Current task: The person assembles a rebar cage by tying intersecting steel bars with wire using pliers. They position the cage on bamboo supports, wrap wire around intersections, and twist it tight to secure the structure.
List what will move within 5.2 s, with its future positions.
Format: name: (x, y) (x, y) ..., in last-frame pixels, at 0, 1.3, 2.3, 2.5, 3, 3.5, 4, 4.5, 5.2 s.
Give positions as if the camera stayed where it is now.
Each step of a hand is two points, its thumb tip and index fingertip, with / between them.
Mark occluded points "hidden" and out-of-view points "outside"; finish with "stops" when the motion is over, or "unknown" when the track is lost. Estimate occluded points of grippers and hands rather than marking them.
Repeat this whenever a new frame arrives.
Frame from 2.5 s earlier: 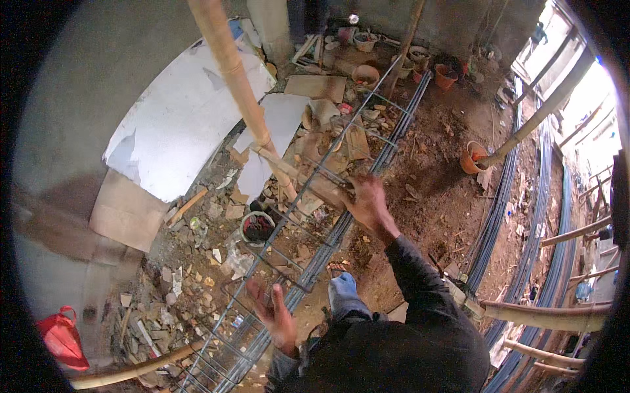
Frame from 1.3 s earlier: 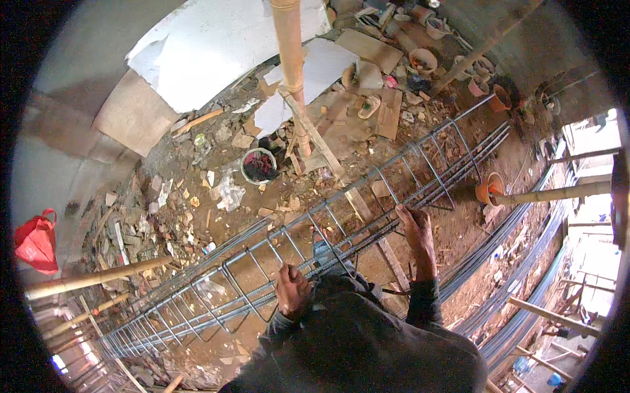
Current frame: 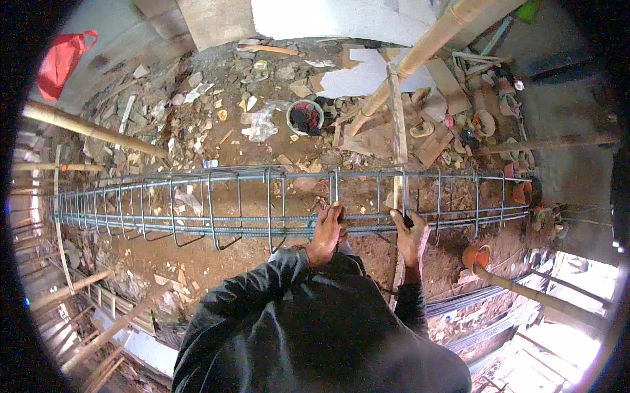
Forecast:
long steel rebar cage: (261, 206) (199, 141) stops
metal pliers with dark handles: (399, 307) (399, 307) (265, 321) (189, 312) (55, 231) (83, 251) (75, 243) (65, 238) (65, 235)
left hand: (335, 202)/(341, 213) (285, 279)/(281, 288) (177, 276)/(191, 286) (153, 274)/(167, 282) (123, 305)/(131, 305) (103, 299)/(108, 298) (90, 284)/(94, 283) (76, 268)/(79, 266) (51, 226)/(51, 228)
right hand: (394, 213)/(400, 213) (377, 280)/(375, 277) (452, 317)/(467, 280) (337, 299)/(306, 233) (61, 216)/(60, 206) (84, 257)/(89, 257) (73, 253)/(77, 250) (64, 245)/(66, 242) (64, 240)/(66, 238)

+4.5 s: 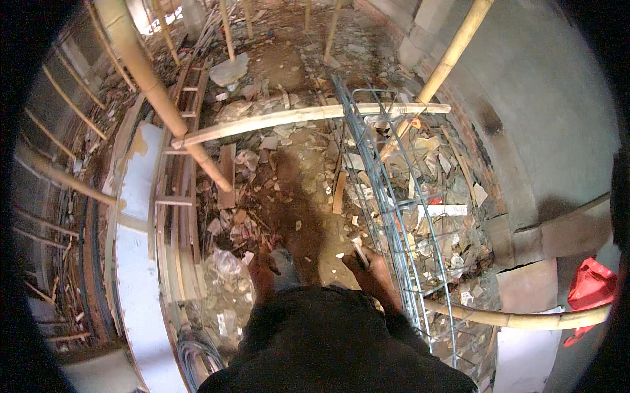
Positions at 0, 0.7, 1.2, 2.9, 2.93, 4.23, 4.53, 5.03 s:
long steel rebar cage: (423, 290) (423, 290) (397, 129) (415, 121) stops
metal pliers with dark handles: (360, 253) (334, 188) (356, 162) (394, 176) (393, 175) (387, 194) (397, 191) (405, 188)
left hand: (262, 248)/(270, 257) (329, 102)/(323, 100) (361, 103)/(356, 101) (356, 104)/(353, 102) (356, 104)/(352, 102) (347, 98)/(343, 101) (332, 86)/(335, 99) (325, 95)/(324, 104)
right hand: (345, 258)/(350, 259) (322, 195)/(327, 198) (345, 163)/(349, 170) (401, 185)/(397, 188) (399, 181)/(395, 186) (399, 199)/(392, 203) (406, 196)/(401, 200) (420, 198)/(409, 200)

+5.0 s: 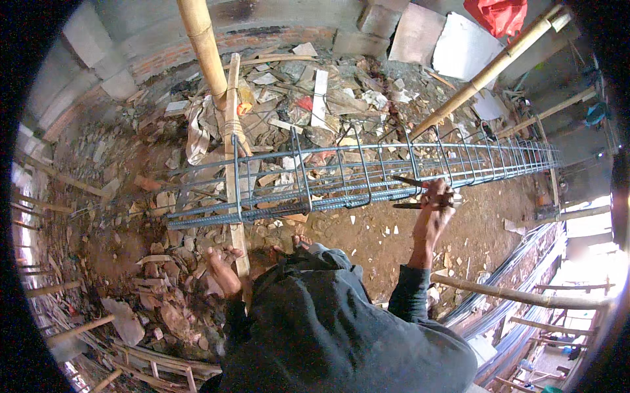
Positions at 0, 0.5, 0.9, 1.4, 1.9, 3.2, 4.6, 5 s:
metal pliers with dark handles: (430, 196) (441, 169) (411, 162) (407, 167) (402, 169) stops
thin tie wire: hidden hidden hidden hidden hidden (251, 276) (268, 289) (265, 282)
left hand: (208, 249)/(219, 248) (207, 241)/(223, 241) (217, 253)/(227, 251) (215, 264)/(224, 260) (282, 277)/(285, 267) (239, 280)/(236, 271) (226, 287)/(233, 281) (275, 282)/(286, 275)
right hand: (441, 183)/(433, 191) (451, 149)/(446, 159) (412, 153)/(413, 147) (418, 154)/(437, 136) (277, 278)/(271, 272) (257, 266)/(258, 263) (299, 290)/(292, 287) (289, 290)/(273, 286)

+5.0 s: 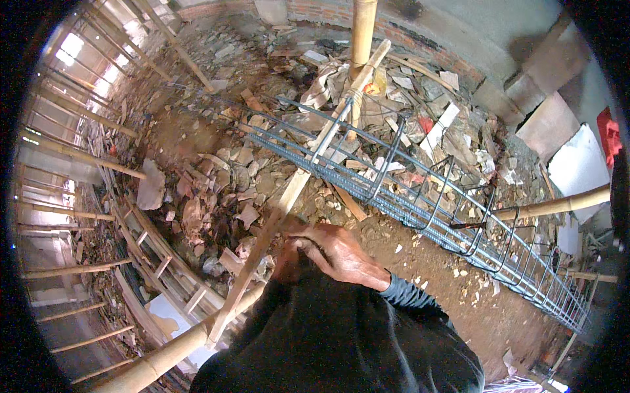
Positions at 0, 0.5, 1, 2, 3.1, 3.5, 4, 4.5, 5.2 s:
thin tie wire: (290, 230) (293, 222) (295, 207) (307, 164) (299, 172) (301, 169) (292, 169) (295, 165) (296, 159)
left hand: (298, 237)/(312, 240) (282, 207)/(299, 210) (273, 166)/(278, 181) (302, 160)/(303, 186) (299, 167)/(303, 162) (296, 175)/(294, 168) (287, 169)/(286, 167) (287, 167)/(292, 167) (285, 154)/(293, 159)
right hand: (305, 245)/(296, 231) (310, 218)/(304, 211) (315, 211)/(313, 207) (308, 158)/(306, 151) (325, 140)/(311, 129) (310, 147)/(304, 137) (296, 166)/(294, 171) (302, 156)/(299, 152) (310, 154)/(300, 159)

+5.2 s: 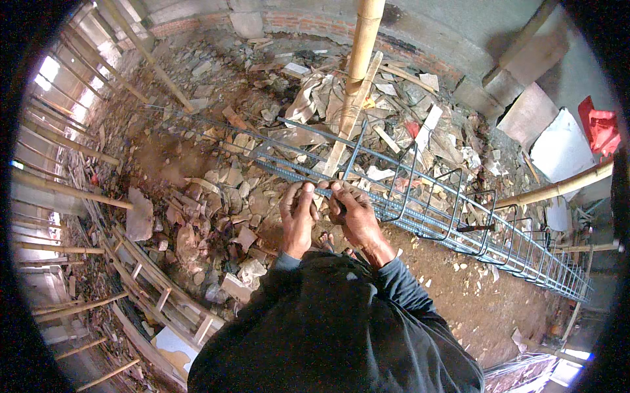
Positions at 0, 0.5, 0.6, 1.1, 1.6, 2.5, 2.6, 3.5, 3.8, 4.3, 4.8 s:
thin tie wire: (321, 189) (317, 196) (323, 192) (320, 191) (330, 190) (334, 201) (336, 198) (343, 195) (346, 194) (344, 196) (348, 199)
left hand: (308, 185)/(316, 189) (302, 187)/(305, 182) (311, 190)/(314, 186) (305, 187)/(311, 189) (320, 187)/(324, 189) (327, 185)/(332, 191) (329, 188)/(334, 194) (335, 188)/(340, 196) (337, 188)/(340, 196) (337, 190)/(343, 202) (313, 186)/(319, 197)
right hand: (337, 183)/(325, 189) (331, 194)/(318, 194) (330, 194)/(318, 195) (336, 193)/(326, 194) (338, 197)/(329, 197) (335, 207)/(333, 209) (343, 201)/(339, 203) (350, 197)/(345, 197) (353, 198)/(348, 196) (350, 199)/(346, 197) (369, 197)/(365, 193)

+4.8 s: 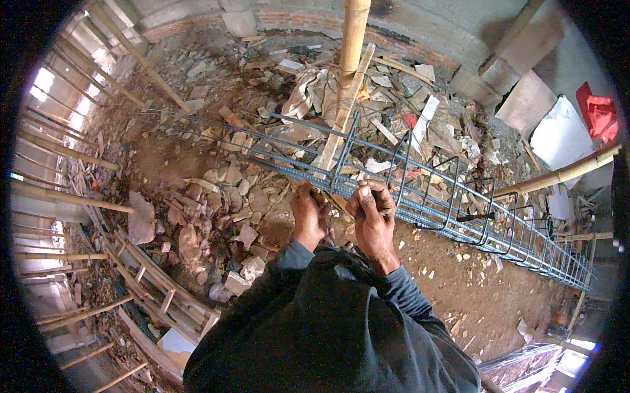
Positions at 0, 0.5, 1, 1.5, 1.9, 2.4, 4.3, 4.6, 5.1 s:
thin tie wire: (343, 192) (362, 180) (320, 181) (327, 176) (333, 167) (383, 122) (318, 176) (315, 172) (329, 177)
left hand: (308, 180)/(314, 191) (293, 183)/(306, 186) (308, 185)/(318, 188) (241, 184)/(260, 192) (213, 206)/(231, 214) (172, 213)/(168, 208) (314, 176)/(321, 167) (310, 165)/(317, 163) (323, 170)/(326, 162)
right hand: (362, 188)/(359, 185) (430, 167)/(426, 165) (330, 173)/(323, 177) (390, 160)/(383, 156) (425, 143)/(420, 136) (398, 134)/(391, 130) (321, 178)/(310, 178) (321, 175)/(315, 185) (328, 177)/(319, 190)

